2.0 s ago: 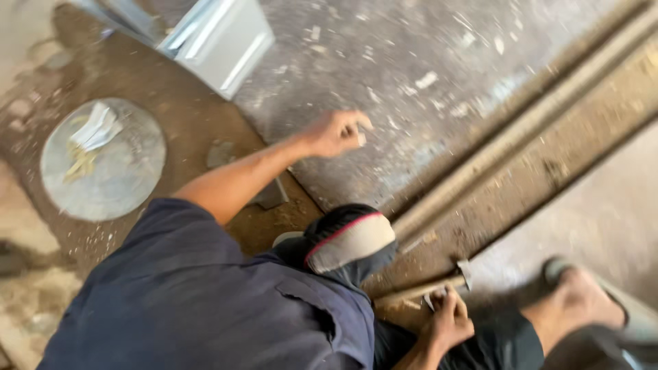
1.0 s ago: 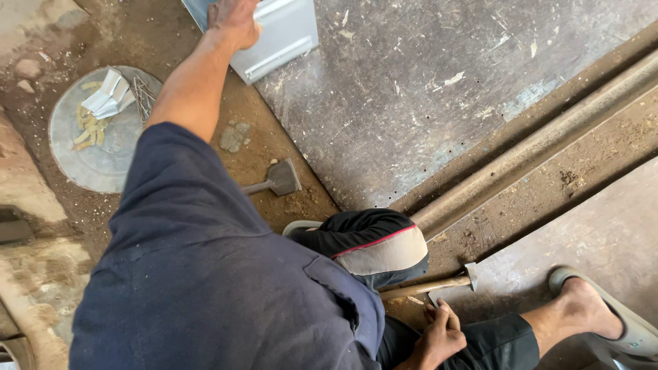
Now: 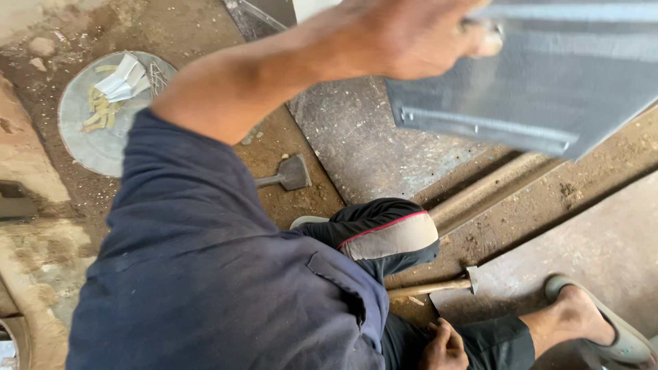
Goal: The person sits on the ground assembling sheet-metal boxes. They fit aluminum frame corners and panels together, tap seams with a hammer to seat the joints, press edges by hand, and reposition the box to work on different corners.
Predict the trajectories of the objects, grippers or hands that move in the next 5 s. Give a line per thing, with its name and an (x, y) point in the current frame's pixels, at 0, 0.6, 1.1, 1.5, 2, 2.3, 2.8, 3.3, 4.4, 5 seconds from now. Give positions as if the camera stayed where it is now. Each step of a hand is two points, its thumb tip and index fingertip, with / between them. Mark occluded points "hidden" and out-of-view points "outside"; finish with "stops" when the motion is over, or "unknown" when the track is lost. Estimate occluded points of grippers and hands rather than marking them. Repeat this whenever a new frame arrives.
bent sheet-metal box body: hidden (428, 124) (414, 129) (420, 189) (402, 213) (414, 214) stops
wide flat steel chisel: (285, 176) (285, 176) (285, 176) (285, 176) (285, 176) (285, 176) (287, 166) (289, 158) (412, 172) (414, 185)
right hand: (447, 324)/(441, 321) (450, 276)/(449, 272) (431, 152)/(455, 147) (448, 230)/(472, 223) (444, 243)/(455, 235) (443, 265)/(438, 262) (453, 292)/(436, 285) (452, 326)/(443, 319) (461, 342)/(449, 336) outside/(431, 365)

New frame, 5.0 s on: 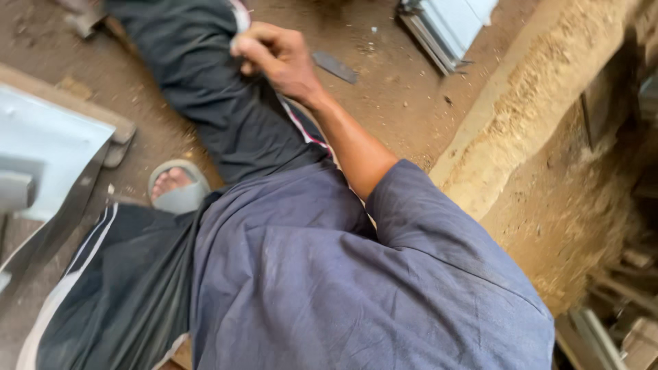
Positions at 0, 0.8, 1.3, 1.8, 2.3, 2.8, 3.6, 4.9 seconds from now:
ribbed sheet-metal side panel: (454, 21) outside outside (565, 41) (441, 144) hidden outside outside
left hand: (139, 260)/(133, 270) (140, 279)/(122, 282) (136, 272)/(110, 271) (143, 259)/(103, 252) (221, 233)/(108, 207) (173, 156)/(147, 143) (28, 282)/outside (9, 109)/(21, 97)
right hand: (251, 35)/(246, 47) (441, 3)/(441, 6) (491, 5)/(481, 8) (609, 7)/(621, 1) (505, 73)/(635, 36) outside (257, 29)/(240, 8) (71, 194)/(47, 175)

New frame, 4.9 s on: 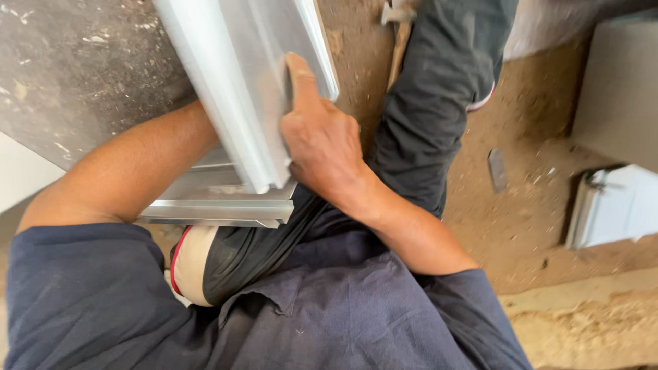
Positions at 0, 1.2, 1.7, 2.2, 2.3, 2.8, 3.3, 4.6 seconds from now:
ribbed sheet-metal side panel: (252, 82) (205, 92) (199, 86) (192, 64) (193, 66) (192, 69) (185, 72) (181, 77)
wooden-handled hammer: (398, 46) (398, 46) (398, 46) (398, 46) (398, 46) (398, 46) (398, 46) (388, 72)
left hand: (306, 44)/(307, 33) (252, 43)/(251, 34) (226, 34)/(226, 26) (210, 9)/(213, 2) (208, 13)/(211, 6) (211, 16)/(213, 10) (216, 1)/outside outside
right hand: (297, 133)/(301, 114) (268, 126)/(291, 67) (271, 127)/(288, 70) (276, 129)/(283, 93) (276, 129)/(285, 93) (279, 134)/(287, 127) (284, 142)/(280, 114) (372, 104)/(365, 137)

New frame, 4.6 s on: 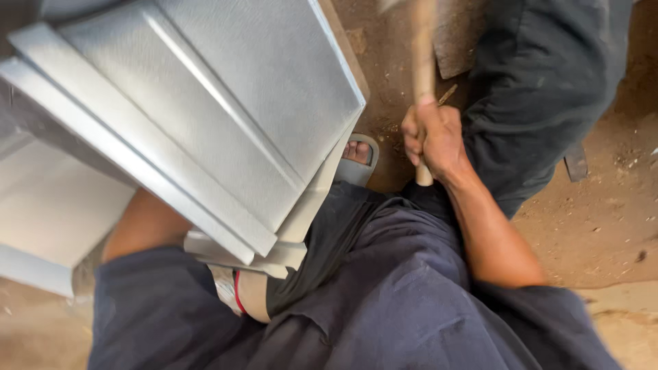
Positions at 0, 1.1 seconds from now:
wooden-handled hammer: (424, 77) (387, 94)
left hand: (234, 19)/(239, 11) (260, 10)/(265, 5)

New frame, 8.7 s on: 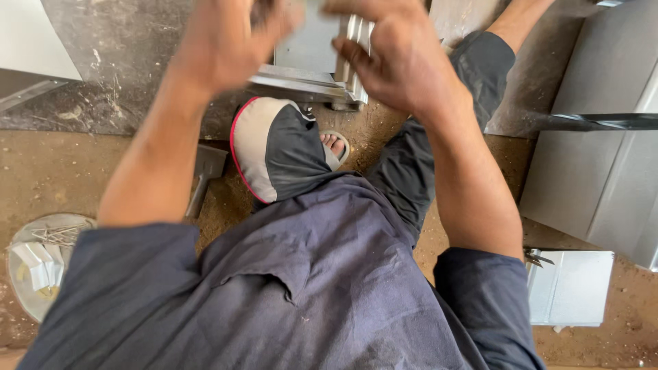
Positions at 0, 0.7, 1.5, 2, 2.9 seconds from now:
bent sheet-metal box body: (306, 57) (312, 73) (313, 66) stops
ribbed sheet-metal side panel: (352, 57) (370, 78) (375, 74) (368, 77) (375, 79)
left hand: (300, 31)/(272, 7) (312, 113)/(291, 83) (308, 105)/(278, 83) stops
right hand: (345, 47)/(366, 49) (342, 97)/(372, 100) (351, 95)/(395, 98) (352, 94)/(381, 98) (352, 100)/(384, 105)

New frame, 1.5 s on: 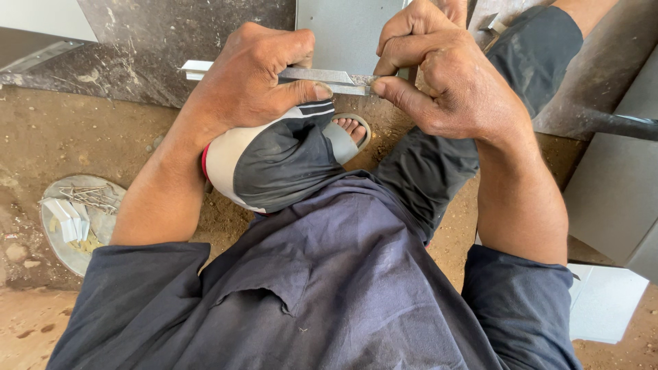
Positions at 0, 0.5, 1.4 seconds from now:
right hand: (375, 92)/(428, 100) (377, 91)/(410, 98) (376, 98)/(413, 107)

